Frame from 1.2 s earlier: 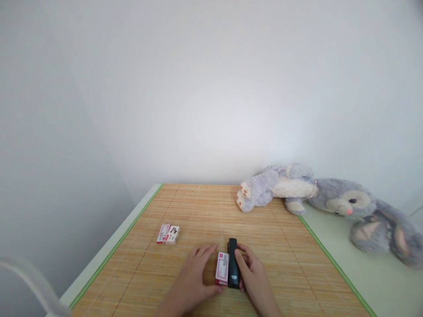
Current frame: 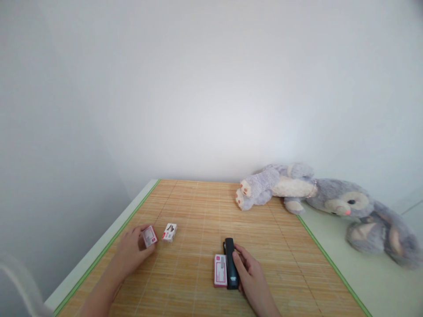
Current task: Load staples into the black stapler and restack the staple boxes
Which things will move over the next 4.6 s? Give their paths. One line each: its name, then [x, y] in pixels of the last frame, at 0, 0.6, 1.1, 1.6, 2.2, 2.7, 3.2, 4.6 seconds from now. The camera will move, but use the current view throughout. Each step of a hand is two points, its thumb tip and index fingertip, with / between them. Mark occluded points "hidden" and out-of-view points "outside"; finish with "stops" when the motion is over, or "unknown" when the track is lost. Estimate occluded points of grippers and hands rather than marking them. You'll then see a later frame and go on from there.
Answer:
black stapler: [231, 263] [231, 264] [230, 264] [234, 263] [231, 263] [231, 264] [231, 263] [300, 261]
flat red and white staple box: [149, 236] [223, 269] [222, 269] [222, 269] [218, 264] [221, 270] [222, 270] [295, 270]
small white staple box: [170, 232] [170, 232] [172, 233] [217, 244] [217, 240] [220, 245] [220, 244] [281, 244]
left hand: [154, 242]/[153, 226] [226, 294]/[229, 254] [176, 227]/[174, 225] [216, 238]/[215, 238] [215, 234]/[215, 231] [216, 238]/[218, 238] [222, 265]/[215, 248] [281, 274]/[274, 243]
right hand: [235, 253]/[230, 246] [236, 255]/[231, 246] [228, 292]/[240, 249] [227, 288]/[233, 250] [226, 285]/[239, 256] [226, 288]/[235, 255] [228, 288]/[235, 253] [302, 288]/[301, 254]

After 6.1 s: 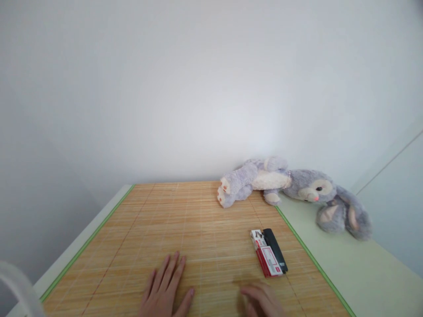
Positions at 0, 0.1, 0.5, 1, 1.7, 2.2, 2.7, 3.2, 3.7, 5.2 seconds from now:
black stapler: [276, 250] [276, 250] [276, 250] [276, 250] [276, 250] [276, 250] [276, 250] [276, 250] [276, 250] [254, 250]
flat red and white staple box: [271, 261] [271, 261] [271, 261] [271, 261] [271, 261] [271, 261] [271, 261] [271, 261] [271, 261] [246, 259]
small white staple box: [258, 239] [258, 239] [258, 239] [258, 239] [258, 239] [258, 239] [258, 239] [258, 239] [258, 239] [241, 238]
left hand: [188, 288]/[186, 259] [191, 281]/[187, 253] [193, 278]/[188, 251] [194, 278]/[190, 251] [197, 281]/[193, 252] [198, 281]/[193, 252] [198, 281]/[193, 252] [197, 279]/[193, 252] [197, 279]/[193, 252] [241, 254]/[235, 240]

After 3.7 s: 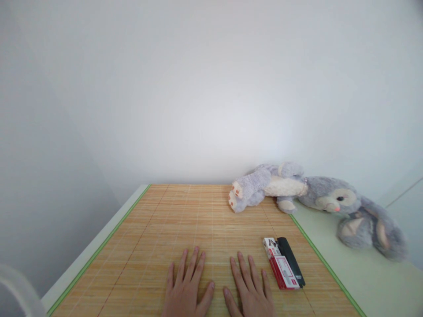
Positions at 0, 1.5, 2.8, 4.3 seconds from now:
black stapler: [291, 262] [268, 260] [228, 268] [211, 265]
red and grey staple box: hidden hidden [189, 282] [213, 313]
flat red and white staple box: hidden hidden [161, 255] [164, 240]
flat red and white staple box: [286, 272] [259, 267] [149, 277] [142, 280]
small white staple box: [271, 247] [254, 244] [208, 237] [208, 237]
left hand: [209, 282]/[205, 254] [254, 261]/[248, 246] [157, 272]/[156, 254] outside/[211, 281]
right hand: [228, 287]/[232, 260] [271, 258]/[267, 243] [229, 265]/[234, 243] [206, 268]/[206, 264]

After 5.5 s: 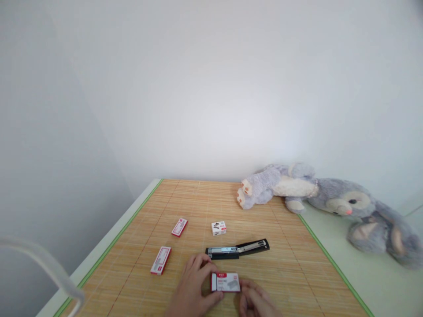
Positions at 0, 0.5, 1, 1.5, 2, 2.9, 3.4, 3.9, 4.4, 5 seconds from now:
black stapler: [237, 251] [237, 251] [237, 251] [237, 251] [237, 251] [237, 251] [236, 250] [233, 247] [217, 247] [233, 250]
red and grey staple box: [226, 282] [230, 278] [223, 276] [215, 274] [208, 276] [229, 275] [225, 277] [225, 277] [230, 279] [177, 258]
flat red and white staple box: [161, 260] [161, 260] [161, 260] [161, 260] [161, 260] [161, 260] [161, 260] [161, 260] [161, 260] [169, 254]
left hand: [219, 298]/[221, 276] [211, 293]/[213, 275] [210, 289]/[212, 269] [209, 288]/[212, 269] [206, 287]/[207, 274] [209, 288]/[213, 269] [223, 292]/[219, 255] [230, 289]/[219, 252] [227, 292]/[226, 271] [176, 259]/[171, 247]

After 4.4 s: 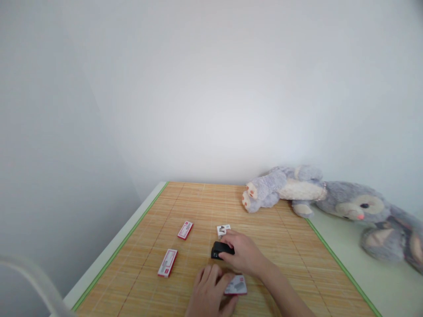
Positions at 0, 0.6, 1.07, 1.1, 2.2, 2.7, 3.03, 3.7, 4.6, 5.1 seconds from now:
black stapler: [223, 251] [240, 255] [240, 242] [238, 241] [219, 243] [186, 246] [183, 242] [184, 242] [186, 238] [186, 242]
red and grey staple box: [236, 284] [183, 261] [188, 254] [189, 254] [201, 256] [177, 247] [174, 245] [174, 245] [174, 243] [174, 249]
flat red and white staple box: [186, 230] [186, 230] [189, 229] [190, 229] [195, 232] [176, 228] [172, 228] [171, 228] [169, 231] [172, 229]
flat red and white staple box: [167, 262] [175, 257] hidden hidden [189, 253] hidden hidden hidden [164, 247] [165, 249]
small white staple box: [224, 230] [224, 230] [224, 230] [224, 230] [204, 235] [182, 232] [178, 231] stops
left hand: [234, 298]/[232, 277] [182, 262]/[177, 250] [189, 255]/[188, 232] [189, 255]/[190, 232] [193, 252]/[195, 236] [177, 244]/[180, 233] [174, 243]/[175, 233] [174, 243]/[175, 233] [186, 258]/[189, 245] [231, 272]/[226, 244]
right hand: [223, 257]/[224, 253] [237, 257]/[241, 259] [236, 244]/[233, 225] [234, 243]/[230, 225] [215, 263]/[215, 246] [188, 270]/[190, 248] [185, 265]/[188, 242] [185, 266]/[189, 239] [229, 272]/[228, 243] unknown

